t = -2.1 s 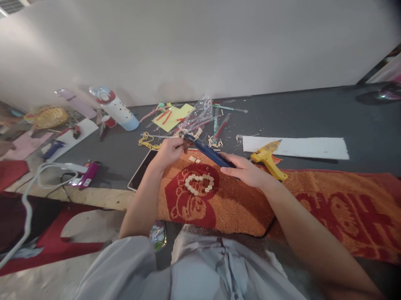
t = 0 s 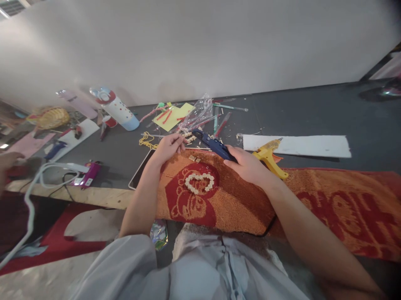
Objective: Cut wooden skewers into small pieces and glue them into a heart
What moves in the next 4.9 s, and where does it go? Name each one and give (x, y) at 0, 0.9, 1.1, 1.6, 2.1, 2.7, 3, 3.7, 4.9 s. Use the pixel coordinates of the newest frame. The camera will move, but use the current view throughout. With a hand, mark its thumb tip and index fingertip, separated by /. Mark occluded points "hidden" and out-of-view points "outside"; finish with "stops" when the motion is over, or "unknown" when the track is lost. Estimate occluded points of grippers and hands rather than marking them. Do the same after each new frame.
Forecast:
dark blue cutter: (216, 146) (251, 126) (258, 124) (278, 114) (271, 114) (269, 115) (267, 116) (265, 117) (247, 126)
thin wooden skewer: (180, 138) (205, 147) stops
left hand: (186, 137)/(186, 144) (205, 145)/(205, 146) (208, 143)/(210, 144) (213, 142)/(214, 142) (218, 143)/(209, 143) (216, 142)/(211, 142) (217, 138)/(218, 136) unknown
right hand: (225, 160)/(222, 149) (249, 132)/(248, 141) (255, 128)/(253, 139) (274, 121)/(266, 135) (266, 125)/(261, 138) (263, 126)/(259, 138) (261, 127)/(258, 139) (259, 128)/(257, 141) (244, 135)/(245, 147)

